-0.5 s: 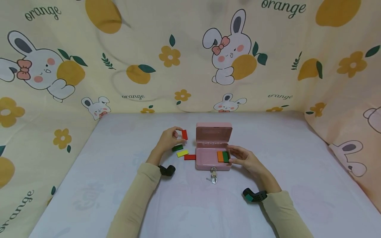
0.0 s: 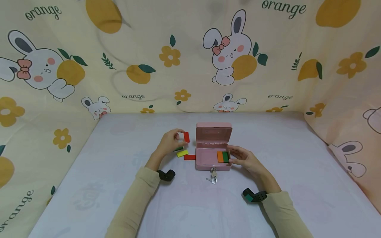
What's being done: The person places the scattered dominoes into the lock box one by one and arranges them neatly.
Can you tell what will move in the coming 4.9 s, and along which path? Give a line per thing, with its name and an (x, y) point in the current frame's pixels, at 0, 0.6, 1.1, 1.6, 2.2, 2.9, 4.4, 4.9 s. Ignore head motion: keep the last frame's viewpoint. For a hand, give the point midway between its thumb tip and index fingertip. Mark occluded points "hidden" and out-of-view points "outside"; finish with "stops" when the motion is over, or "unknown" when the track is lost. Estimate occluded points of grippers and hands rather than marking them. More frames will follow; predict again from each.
red domino: (186, 137) (188, 139) (189, 142) (191, 145) (195, 148) (201, 150) (210, 153) (212, 153)
left hand: (190, 138) (192, 141) (192, 144) (194, 147) (198, 149) (204, 150) (214, 153) (215, 154)

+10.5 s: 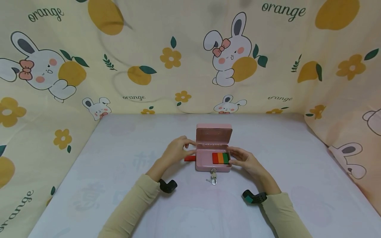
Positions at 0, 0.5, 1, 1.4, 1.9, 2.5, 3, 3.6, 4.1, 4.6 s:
left hand: (200, 149) (193, 147) (188, 148) (185, 149) (182, 150) stops

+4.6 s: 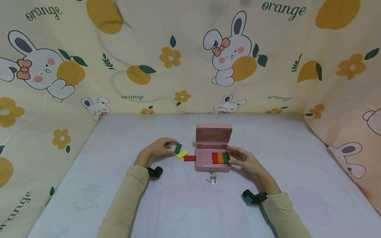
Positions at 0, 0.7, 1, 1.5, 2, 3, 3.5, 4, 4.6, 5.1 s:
green domino: (178, 149) (177, 148) (178, 148) (179, 148) (182, 149) (188, 150) (191, 151) (196, 151) (201, 152) (205, 154)
left hand: (181, 149) (180, 149) (181, 148) (183, 149) (185, 150) (191, 151) (194, 152) (200, 152) (204, 153) (208, 154)

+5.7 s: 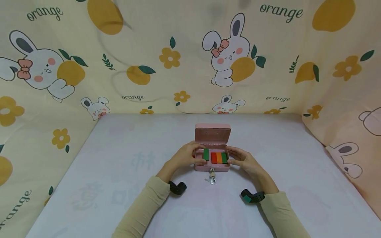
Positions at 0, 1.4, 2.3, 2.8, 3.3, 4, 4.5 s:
left hand: (210, 155) (212, 158) (212, 158) (212, 158) (212, 157) (206, 152) (199, 151)

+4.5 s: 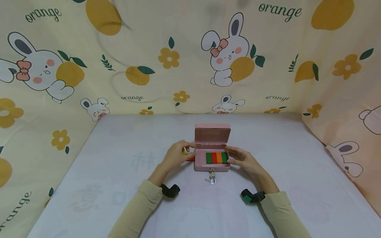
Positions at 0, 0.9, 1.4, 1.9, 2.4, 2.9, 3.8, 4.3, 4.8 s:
yellow domino: (186, 152) (186, 152) (181, 154) (180, 154) (180, 155) (179, 156) (180, 154) (182, 149) (186, 148)
left hand: (199, 151) (188, 154) (185, 155) (185, 155) (184, 156) (183, 157) (183, 155) (187, 151) (189, 149)

